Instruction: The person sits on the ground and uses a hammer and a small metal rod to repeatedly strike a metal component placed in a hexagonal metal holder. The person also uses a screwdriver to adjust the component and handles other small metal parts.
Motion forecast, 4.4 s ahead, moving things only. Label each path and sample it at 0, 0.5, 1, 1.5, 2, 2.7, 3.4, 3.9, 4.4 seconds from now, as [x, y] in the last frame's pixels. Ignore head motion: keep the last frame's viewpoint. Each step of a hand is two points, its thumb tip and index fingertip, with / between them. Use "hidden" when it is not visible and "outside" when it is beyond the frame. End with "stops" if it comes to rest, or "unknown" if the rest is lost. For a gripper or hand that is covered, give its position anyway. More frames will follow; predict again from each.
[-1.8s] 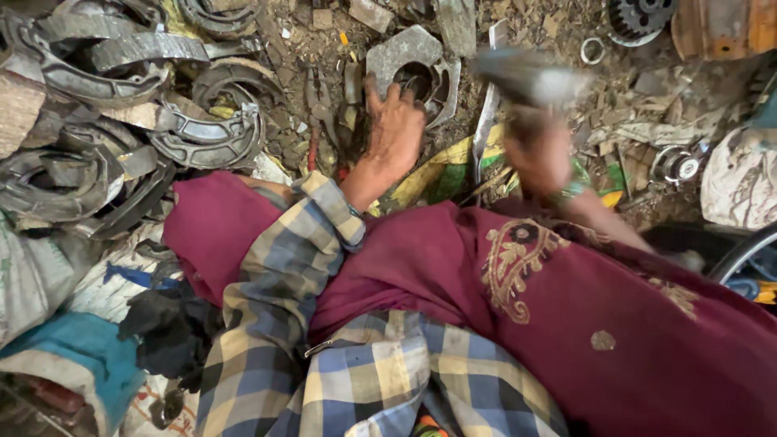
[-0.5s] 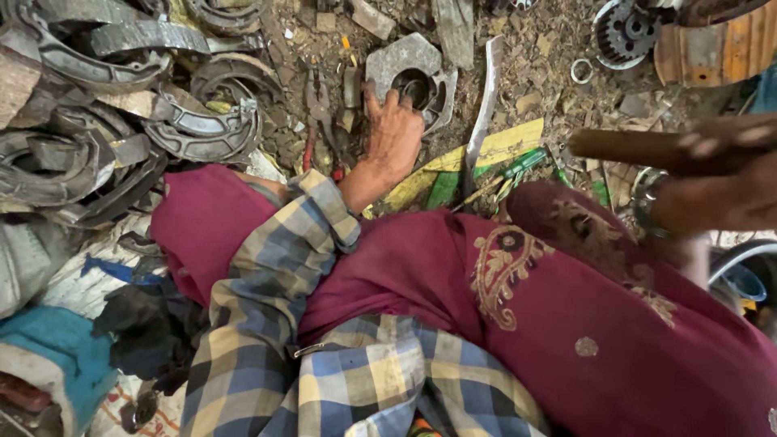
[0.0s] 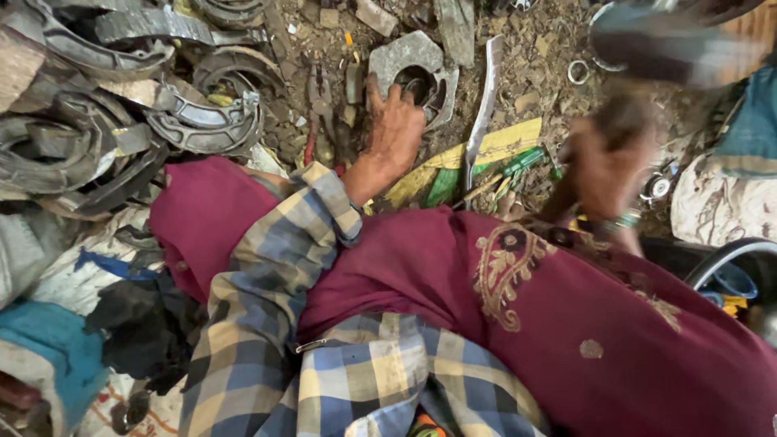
hammer with wooden handle: [643, 85] [501, 120] [689, 158] [645, 112] [486, 127] [478, 130] [494, 124] [504, 136] [564, 153]
right hand: [585, 131]/[611, 113] [496, 156]/[519, 129] [691, 134]/[713, 131] [584, 143]/[606, 128] [489, 163]/[509, 139] [493, 167]/[506, 151] [503, 159]/[524, 140] [494, 172]/[512, 159] [534, 152]/[550, 137]

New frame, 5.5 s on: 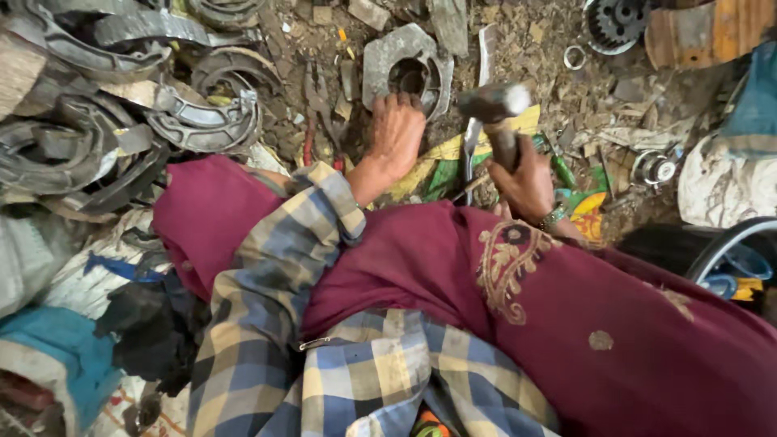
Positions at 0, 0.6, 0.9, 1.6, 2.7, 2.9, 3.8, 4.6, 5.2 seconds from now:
hammer with wooden handle: [499, 121] [510, 130] [586, 100] [505, 111] [693, 152] [626, 185] [473, 131] [547, 123] [551, 131]
left hand: [409, 120]/[409, 111] [413, 121]/[415, 110] [412, 123]/[413, 107] [410, 120]/[413, 104] [413, 113]/[417, 94] [413, 115]/[418, 96] [417, 118]/[420, 107] [415, 125]/[413, 83] [400, 115]/[419, 74]
right hand: [492, 159]/[514, 139] [509, 155]/[524, 137] [551, 143]/[572, 125] [497, 151]/[518, 131] [691, 147]/[743, 134] [564, 153]/[598, 131] [484, 166]/[501, 137] [540, 155]/[558, 140] [623, 203]/[631, 143]

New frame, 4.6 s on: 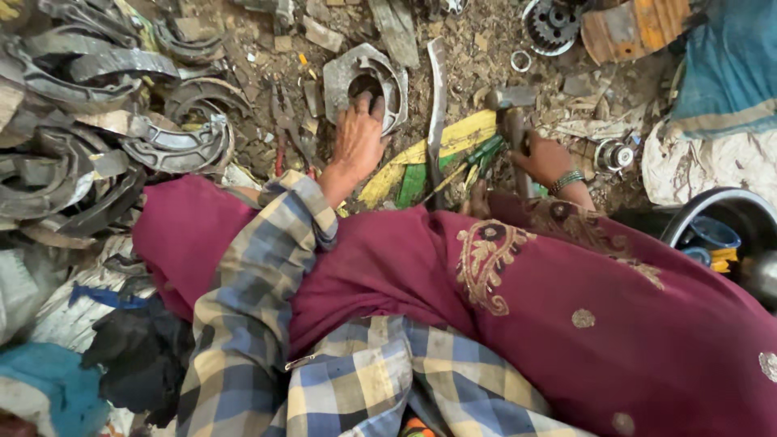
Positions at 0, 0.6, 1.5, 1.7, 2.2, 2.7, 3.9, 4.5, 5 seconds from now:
curved metal brake shoe: [390, 90] [391, 88] [407, 125] [407, 125] [407, 125] [407, 125] [388, 87] [388, 84] [385, 76]
left hand: [388, 137]/[381, 98] [372, 129]/[385, 89] [481, 216]/[486, 172] [491, 217]/[492, 175] [492, 216]/[487, 168] [493, 216]/[496, 170] [389, 122]/[374, 76] [390, 143]/[394, 103] [389, 127]/[396, 112]
right hand: [513, 155]/[529, 140] [584, 181]/[584, 125] [461, 259]/[450, 206] [456, 274]/[449, 227] [457, 269]/[451, 219] [463, 262]/[452, 221] [555, 207]/[536, 160] [537, 170]/[518, 129] [534, 180]/[515, 138]

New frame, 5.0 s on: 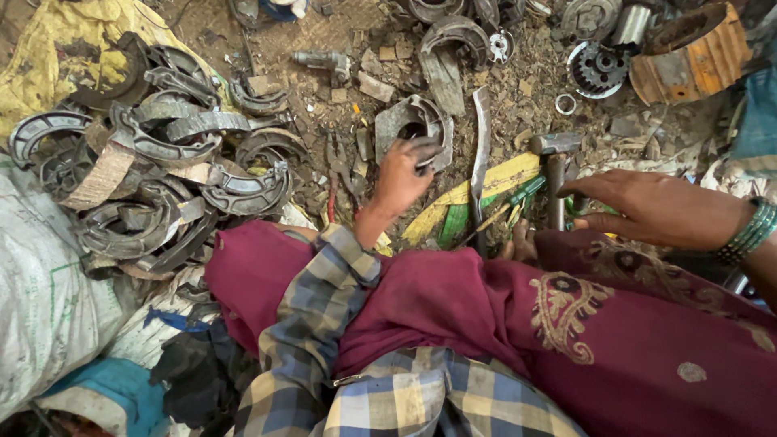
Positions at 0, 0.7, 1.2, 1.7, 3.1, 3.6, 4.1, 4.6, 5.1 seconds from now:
hammer with wooden handle: [556, 168] [556, 168] [556, 168] [556, 168] [568, 147] [579, 149] [677, 149] [521, 127] [477, 160]
curved metal brake shoe: [435, 127] [413, 135] [428, 141] stops
left hand: [433, 167]/[440, 153] [432, 138]/[424, 129] [422, 123]/[413, 107] [437, 180]/[415, 135] [430, 183]/[421, 147] [431, 178]/[422, 152] [436, 184]/[424, 162] [423, 183]/[419, 163] [425, 171]/[418, 157]
right hand: [583, 229]/[562, 184] [581, 229]/[561, 185] [586, 242]/[566, 194] [581, 231]/[565, 192] [550, 191]/[566, 171] [529, 178]/[538, 171] [617, 157]/[637, 128] [516, 180]/[532, 157] [501, 197]/[508, 177]

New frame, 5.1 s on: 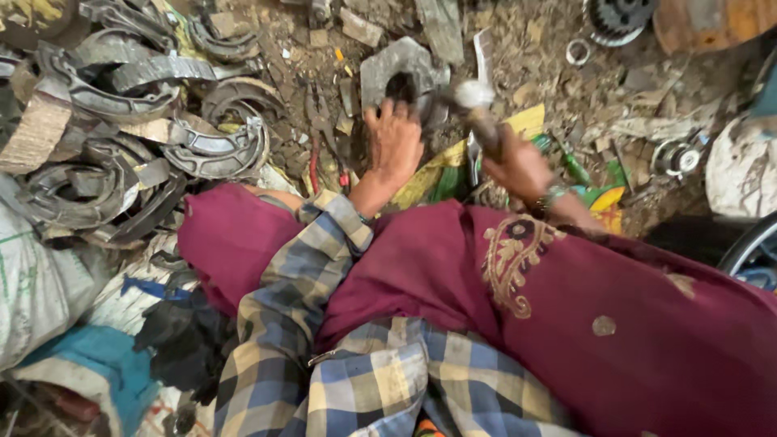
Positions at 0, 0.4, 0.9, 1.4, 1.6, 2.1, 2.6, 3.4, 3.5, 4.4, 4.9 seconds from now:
hammer with wooden handle: [474, 113] [697, 113] [510, 107] [494, 121] [529, 98] [477, 126] [701, 154] [694, 154] [525, 126] [492, 118] [671, 139]
left hand: [417, 125]/[410, 109] [427, 137]/[414, 116] [424, 141]/[417, 115] [429, 136]/[417, 111] [424, 139]/[415, 118] [427, 139]/[415, 114] [412, 134]/[412, 105] [419, 135]/[416, 106] [416, 135]/[414, 105] [409, 124]/[411, 114] [409, 129]/[411, 121]
right hand: [497, 154]/[506, 133] [604, 132]/[614, 93] [508, 156]/[526, 134] [506, 158]/[518, 135] [521, 152]/[540, 128] [505, 160]/[513, 142] [612, 167]/[617, 124] [657, 167]/[645, 134] [517, 163]/[527, 143] [495, 162]/[509, 142] [558, 139]/[561, 124]

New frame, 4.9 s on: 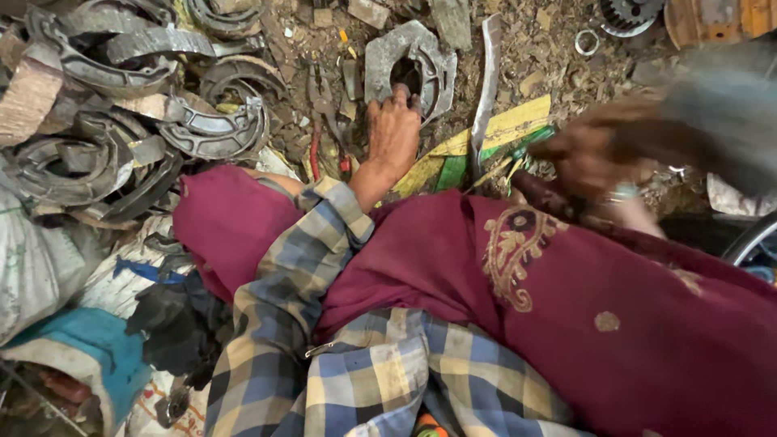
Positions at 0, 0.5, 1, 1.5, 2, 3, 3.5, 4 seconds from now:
hammer with wooden handle: [674, 134] [670, 101] [504, 114] [625, 127] [677, 135] [613, 137] [599, 139] [599, 139]
curved metal brake shoe: [430, 75] [427, 77] [429, 70] [428, 74] [431, 72] [422, 90] [434, 72] [458, 114]
left hand: [410, 117]/[413, 110] [411, 119]/[413, 112] [412, 117]/[416, 102] [407, 118]/[414, 103] [419, 123]/[421, 99] [400, 64]/[414, 29] [415, 85]/[445, 65] [438, 128]/[464, 119]
right hand: [561, 131]/[565, 116] [601, 123]/[618, 95] [500, 152]/[517, 133] [547, 150]/[552, 130] [616, 132]/[635, 98] [588, 163]/[591, 166] [562, 139]/[579, 114] [465, 141]/[477, 99]

